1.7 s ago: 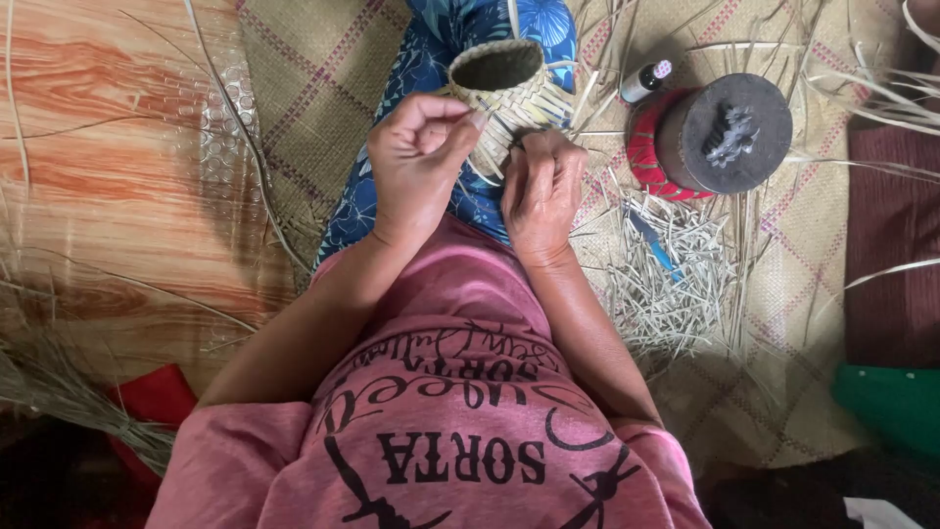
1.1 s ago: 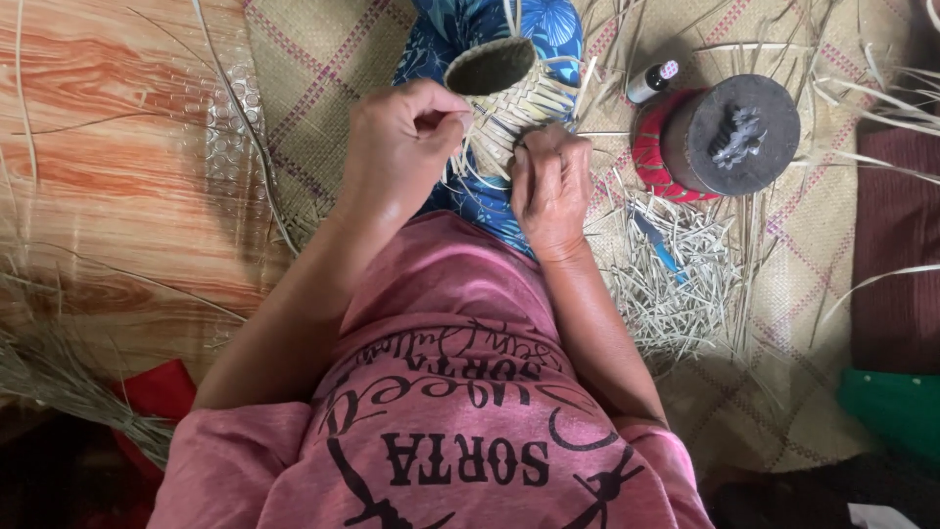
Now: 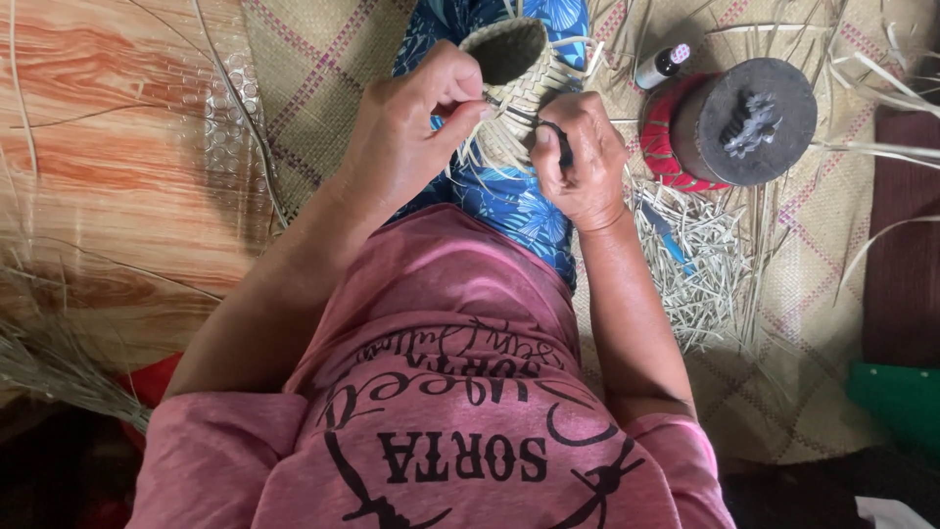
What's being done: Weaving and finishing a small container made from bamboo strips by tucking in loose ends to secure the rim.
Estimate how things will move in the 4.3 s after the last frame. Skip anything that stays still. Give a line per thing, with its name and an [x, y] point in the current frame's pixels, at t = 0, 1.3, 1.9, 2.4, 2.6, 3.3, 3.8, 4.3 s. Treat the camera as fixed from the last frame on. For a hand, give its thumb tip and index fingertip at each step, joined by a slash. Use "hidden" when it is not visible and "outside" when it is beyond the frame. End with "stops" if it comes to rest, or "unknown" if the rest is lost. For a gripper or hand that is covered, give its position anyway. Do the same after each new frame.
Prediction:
left hand: [489, 107]/[472, 91] [483, 107]/[469, 109] [481, 126]/[482, 90] [479, 110]/[479, 109] [488, 107]/[488, 105] [473, 107]/[466, 96] [495, 117]/[490, 100] [482, 102]/[482, 99]

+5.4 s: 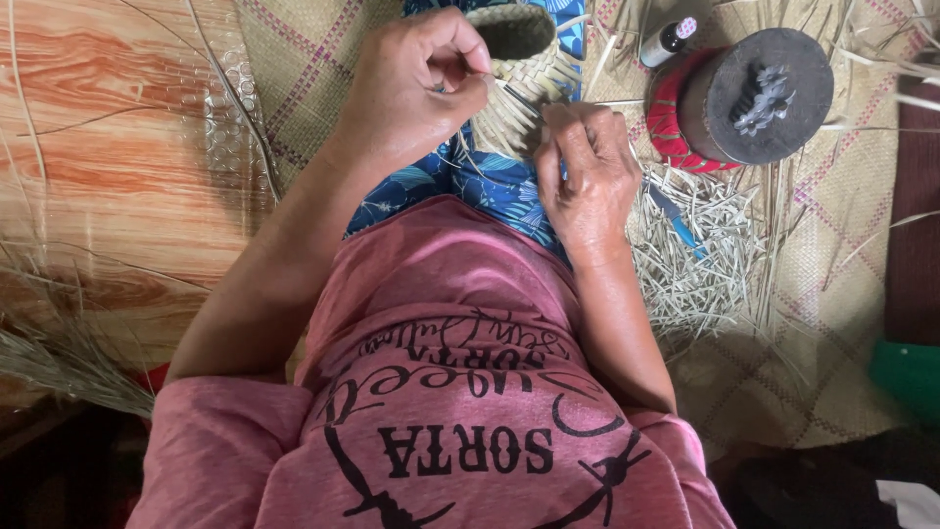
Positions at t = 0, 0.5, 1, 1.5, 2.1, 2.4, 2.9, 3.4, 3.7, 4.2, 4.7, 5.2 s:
small woven bamboo container: [521, 76] [521, 74] [520, 68] [522, 71] [528, 65] [521, 85] [521, 95] [536, 99] [537, 80] [537, 98] [533, 89] [550, 109]
black-handled metal weaving awl: [535, 110] [545, 116] [574, 105] [566, 115] [576, 110] [582, 107] [576, 126] [601, 122] [608, 123] [606, 134] [585, 133] [638, 110]
left hand: [481, 83]/[480, 71] [490, 62]/[487, 70] [493, 59]/[474, 56] [497, 63]/[497, 28] [497, 42]/[480, 52] [515, 93]/[505, 92] [510, 111]/[521, 92] [517, 100]/[531, 92] [525, 112]/[538, 86] [528, 107]/[539, 95] [529, 118]/[532, 96] [523, 109]/[529, 98]
right hand: [549, 133]/[545, 112] [556, 135]/[554, 114] [570, 142]/[568, 119] [569, 140]/[567, 121] [626, 137]/[629, 117] [545, 107]/[556, 96] [545, 116]/[547, 107] [569, 109]/[560, 107] [569, 125]/[559, 129] [569, 114]/[574, 107] [558, 121]/[561, 116] [626, 112]/[632, 86]

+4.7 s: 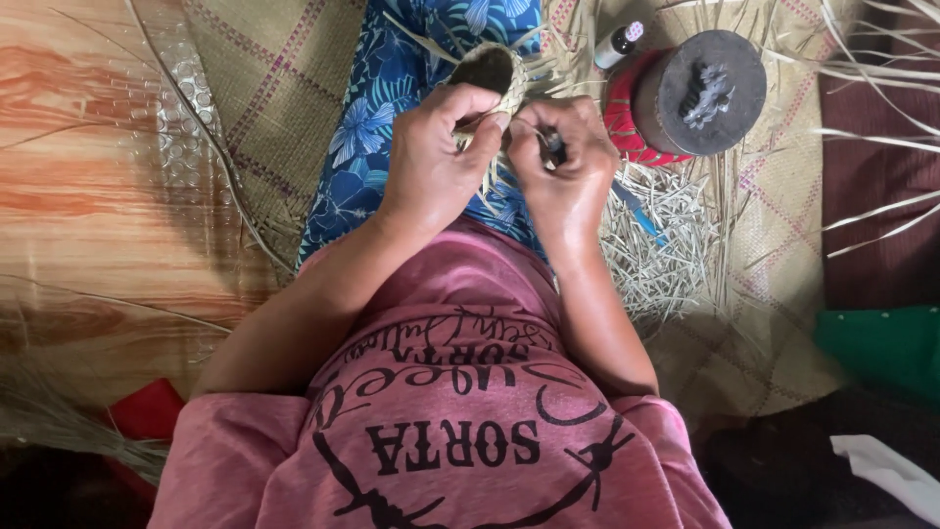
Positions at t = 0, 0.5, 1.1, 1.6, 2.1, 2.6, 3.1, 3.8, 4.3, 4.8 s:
small woven bamboo container: [495, 100] [512, 118] [501, 93] [496, 109] [524, 107] [534, 90] [523, 78] [525, 79] [532, 98] [518, 103]
black-handled metal weaving awl: [546, 138] [593, 116] [568, 97] [567, 121] [591, 147] [605, 146] [592, 116] [557, 146] [574, 152] [595, 128]
left hand: [493, 127]/[495, 107] [487, 119]/[492, 108] [481, 77]/[497, 64] [488, 41]/[493, 61] [523, 59]/[538, 68] [518, 108]/[537, 81] [485, 86]/[512, 65] [516, 80]/[530, 67] [538, 94]/[538, 92] [513, 94]/[524, 88]
right hand: [521, 128]/[522, 124] [582, 118]/[585, 94] [537, 88]/[539, 83] [536, 116]/[531, 109] [561, 131]/[558, 132] [580, 129]/[594, 107] [566, 110]/[581, 61] [516, 132]/[514, 123] [525, 139]/[528, 144] [562, 106]/[554, 101]

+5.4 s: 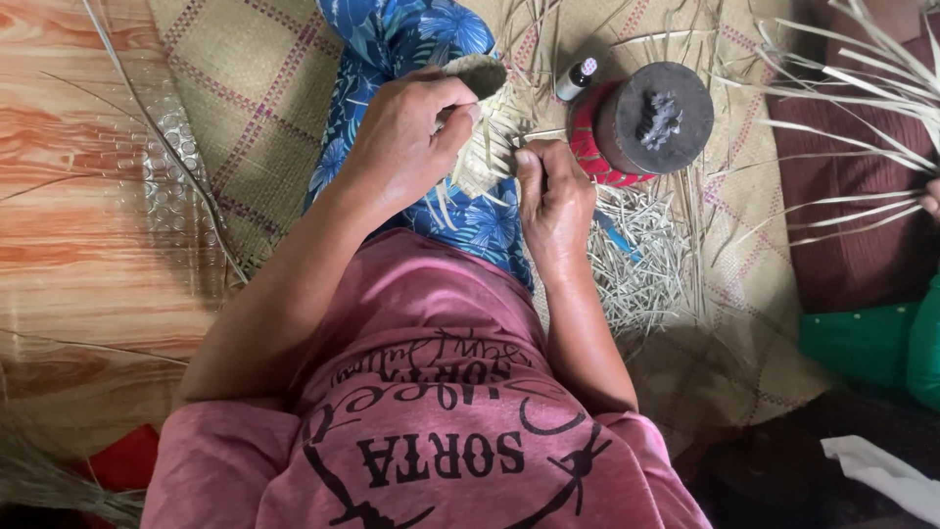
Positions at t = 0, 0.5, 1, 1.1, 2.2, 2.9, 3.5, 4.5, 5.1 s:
small woven bamboo container: [482, 123] [484, 126] [480, 125] [480, 126] [478, 130] [470, 139] [455, 133] [449, 135] [447, 132]
black-handled metal weaving awl: [523, 145] [517, 148] [523, 144] [527, 150] [519, 150] [494, 145] [476, 148] [460, 157] [459, 152]
left hand: [465, 115]/[471, 116] [466, 119]/[472, 119] [461, 109]/[469, 115] [459, 110]/[469, 113] [458, 114]/[473, 121] [454, 117]/[473, 115] [437, 139]/[458, 134] [418, 144]/[411, 139] [415, 134]/[414, 129]
right hand: [525, 154]/[527, 154] [519, 154]/[514, 178] [536, 167]/[529, 137] [534, 168]/[539, 138] [521, 161]/[517, 141] [500, 154]/[507, 146] [479, 155]/[482, 148] [465, 168]/[464, 157] [465, 160]/[465, 155]

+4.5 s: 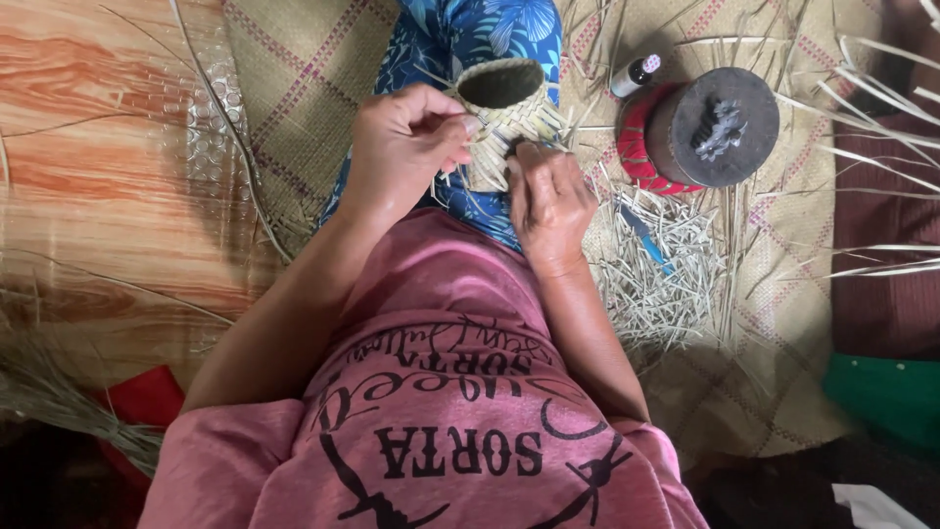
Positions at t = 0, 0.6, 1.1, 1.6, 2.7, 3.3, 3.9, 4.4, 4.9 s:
small woven bamboo container: [507, 121] [505, 118] [504, 118] [507, 119] [511, 123] [507, 125] [510, 139] stops
black-handled metal weaving awl: [514, 145] [515, 141] [514, 139] [512, 139] [520, 144] [528, 150] [538, 161] [547, 166] [544, 172]
left hand: [473, 127]/[467, 120] [471, 115]/[470, 110] [475, 128]/[469, 114] [473, 124]/[474, 117] [487, 141]/[490, 127] [488, 145]/[493, 101] [481, 133]/[493, 117] [493, 143]/[499, 138] [492, 161]/[488, 147]
right hand: [517, 158]/[519, 146] [519, 150]/[520, 144] [517, 149]/[519, 143] [521, 151]/[523, 145] [524, 155]/[528, 149] [531, 164]/[532, 156] [545, 177]/[547, 166] [557, 190]/[556, 182] [556, 194]/[556, 186]

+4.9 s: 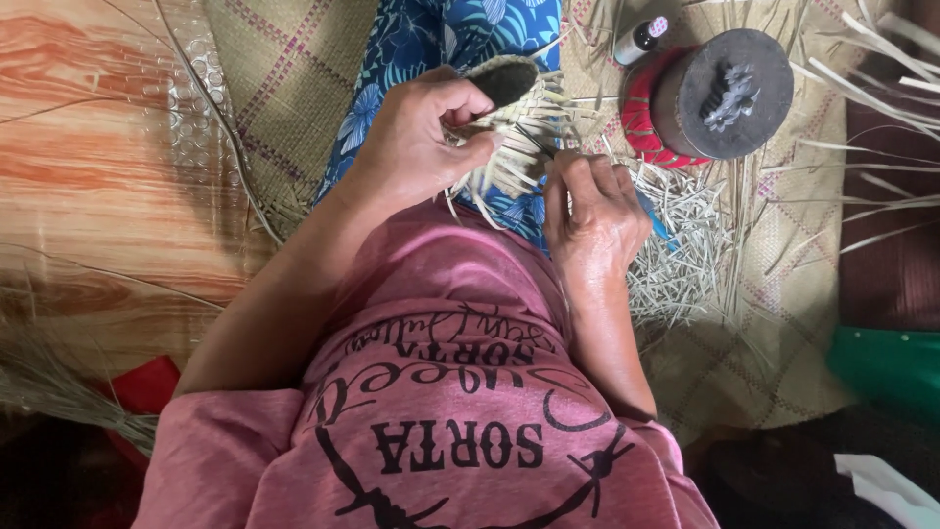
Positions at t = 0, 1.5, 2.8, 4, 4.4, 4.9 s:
black-handled metal weaving awl: [545, 150] [565, 140] [559, 142] [578, 136] [557, 147] [553, 146]
left hand: [489, 138]/[485, 123] [501, 150]/[501, 123] [497, 122]/[486, 127] [475, 111]/[487, 95] [474, 107]/[498, 107] [481, 106]/[500, 114]
right hand: [558, 173]/[558, 165] [536, 140]/[534, 137] [540, 148]/[536, 144] [586, 146]/[584, 142] [548, 151]/[560, 154] [555, 153]/[559, 156]

